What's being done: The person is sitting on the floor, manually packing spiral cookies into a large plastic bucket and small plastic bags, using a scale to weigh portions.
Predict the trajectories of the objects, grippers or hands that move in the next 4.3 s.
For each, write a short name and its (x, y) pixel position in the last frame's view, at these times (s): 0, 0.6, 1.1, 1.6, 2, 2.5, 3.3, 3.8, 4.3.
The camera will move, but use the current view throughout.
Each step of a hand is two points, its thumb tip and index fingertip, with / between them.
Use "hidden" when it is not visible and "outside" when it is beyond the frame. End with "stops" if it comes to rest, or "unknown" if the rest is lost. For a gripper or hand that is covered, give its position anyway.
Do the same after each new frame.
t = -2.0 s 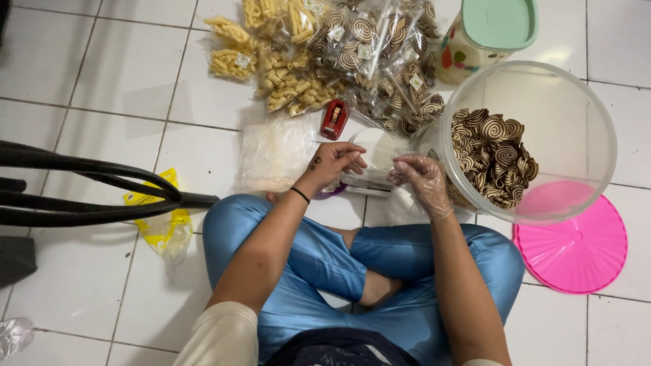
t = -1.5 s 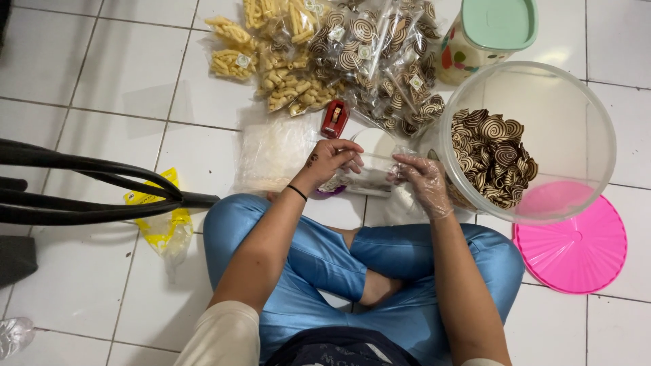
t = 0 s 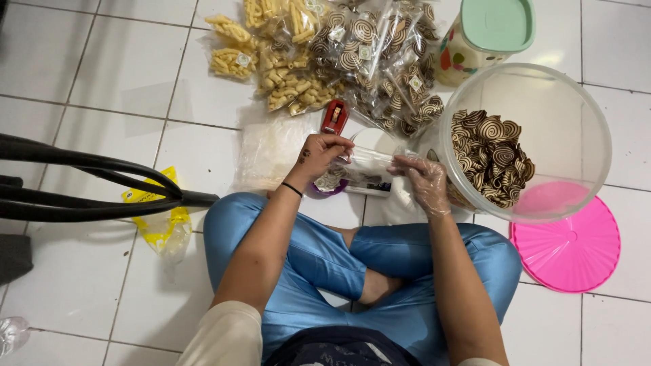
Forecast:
left hand: (344, 146)/(351, 143) (350, 153)/(353, 144) (349, 154)/(353, 147) (343, 160)/(353, 154) (352, 163)/(353, 154) (350, 161)/(355, 158) (354, 164)/(355, 152) (347, 146)/(346, 153) (356, 153)/(357, 153)
right hand: (402, 166)/(398, 157) (392, 165)/(394, 156) (393, 167)/(393, 161) (394, 170)/(393, 166) (389, 173)/(391, 164) (391, 168)/(392, 165) (387, 172)/(387, 164) (386, 164)/(385, 162) (392, 161)/(393, 159)

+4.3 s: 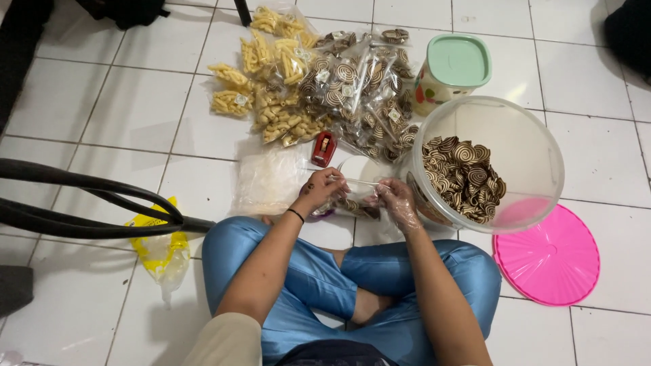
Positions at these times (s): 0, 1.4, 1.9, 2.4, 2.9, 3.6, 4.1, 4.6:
left hand: (344, 180)/(344, 180) (347, 184)/(348, 179) (340, 184)/(347, 178) (345, 186)/(345, 179) (340, 184)/(346, 177) (347, 192)/(347, 183) (343, 189)/(344, 186) (320, 165)/(318, 162)
right hand: (376, 186)/(377, 184) (371, 187)/(371, 185) (374, 191)/(370, 182) (370, 188)/(372, 182) (372, 192)/(370, 184) (365, 200)/(366, 192) (368, 197)/(368, 194) (373, 179)/(374, 178)

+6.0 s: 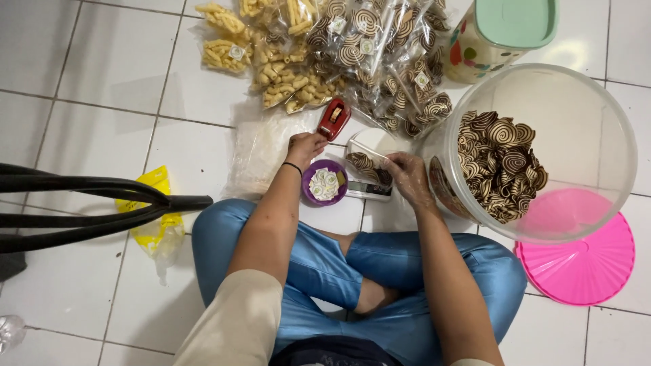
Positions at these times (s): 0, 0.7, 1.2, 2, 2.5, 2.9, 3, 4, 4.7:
small clear bag of spiral cookies: (367, 163) (368, 164) (372, 169) (372, 175) (373, 176) (372, 176) (372, 177) (366, 184) (360, 180)
left hand: (323, 137)/(320, 138) (323, 132)/(325, 132) (358, 160)/(352, 130) (365, 166)/(351, 131) (368, 161)/(342, 132) (363, 160)/(343, 133) (363, 165)/(364, 154) (362, 172)/(362, 175) (344, 162)/(346, 167)
right hand: (382, 160)/(383, 160) (381, 163)/(381, 163) (382, 166)/(383, 164) (381, 170)/(380, 166) (379, 172)/(379, 167) (377, 174)/(377, 168) (376, 175)/(375, 169) (375, 181)/(376, 174) (385, 173)/(385, 171)

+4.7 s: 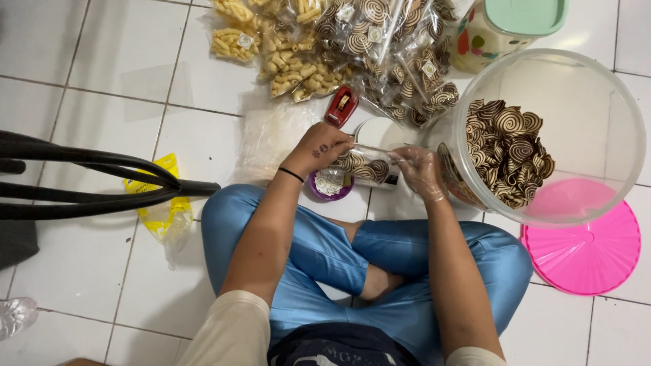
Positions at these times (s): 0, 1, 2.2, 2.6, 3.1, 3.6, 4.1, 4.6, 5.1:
small clear bag of spiral cookies: (365, 164) (391, 41) (408, 29) stops
empty clear plastic bag: (157, 84) (157, 84) (157, 84) (157, 84) (157, 84) (157, 84) (176, 77) (194, 97) (275, 72)
left hand: (349, 144)/(351, 150) (358, 110)/(352, 89) (290, 92)/(290, 83) (265, 103)/(268, 101) (251, 101)/(245, 101) (257, 122)/(252, 124) (249, 133)/(247, 128) (243, 124)/(247, 127) (264, 88)/(262, 77)
right hand: (390, 156)/(390, 154) (403, 22)/(400, 29) (323, 120)/(323, 111) (292, 153)/(290, 142) (283, 158)/(280, 139) (239, 99)/(224, 81) (219, 104)/(206, 91) (242, 96)/(246, 97) (328, 101)/(330, 111)

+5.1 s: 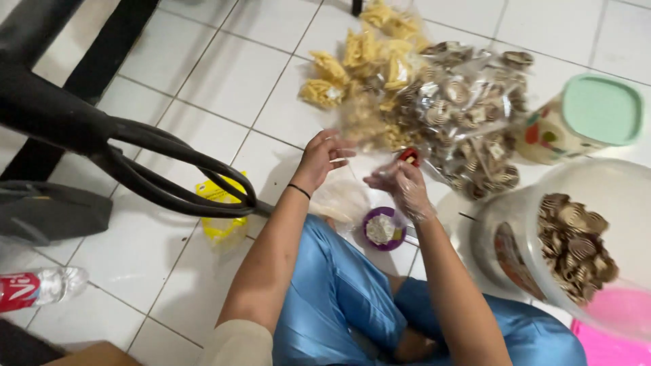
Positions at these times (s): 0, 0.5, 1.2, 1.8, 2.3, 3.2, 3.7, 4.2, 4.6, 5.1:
empty clear plastic bag: (366, 137) (435, 226) (434, 252) (428, 267) (433, 268) (447, 270) (441, 259) (446, 261) (448, 262) (451, 270)
left hand: (338, 144)/(336, 134) (387, 199)/(387, 198) (400, 217)/(399, 221) (388, 221)/(391, 228) (391, 228)/(387, 219) (435, 256)/(424, 243) (418, 232)/(411, 244) (429, 245)/(411, 255) (424, 245)/(408, 255) (418, 235)/(406, 250)
right hand: (392, 168)/(391, 177) (456, 227)/(454, 228) (442, 248)/(443, 244) (447, 250)/(445, 257) (447, 249)/(448, 261) (430, 255)/(436, 263) (423, 257)/(429, 262) (415, 262)/(425, 254) (435, 251)/(439, 247) (425, 268)/(423, 253)

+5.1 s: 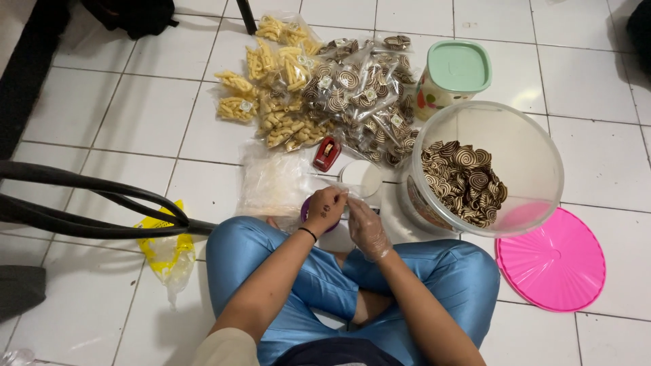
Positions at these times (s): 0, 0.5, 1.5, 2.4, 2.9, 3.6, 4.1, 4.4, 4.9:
empty clear plastic bag: (348, 191) (348, 197) (358, 207) (360, 204) (361, 205) (361, 211) (351, 202) (341, 173) (299, 115)
left hand: (343, 190)/(338, 205) (349, 204)/(340, 214) (366, 228)/(354, 235) (341, 180)/(346, 178) (342, 175)/(348, 175) (345, 181)/(350, 181) (329, 174)/(338, 182) (306, 160)/(318, 161) (256, 138)/(265, 136)
right hand: (351, 211)/(344, 199) (358, 210)/(350, 202) (359, 210)/(363, 188) (357, 200)/(353, 188) (374, 186)/(354, 177) (348, 209)/(347, 182) (367, 206)/(359, 186) (396, 178)/(392, 169) (319, 172)/(321, 156)

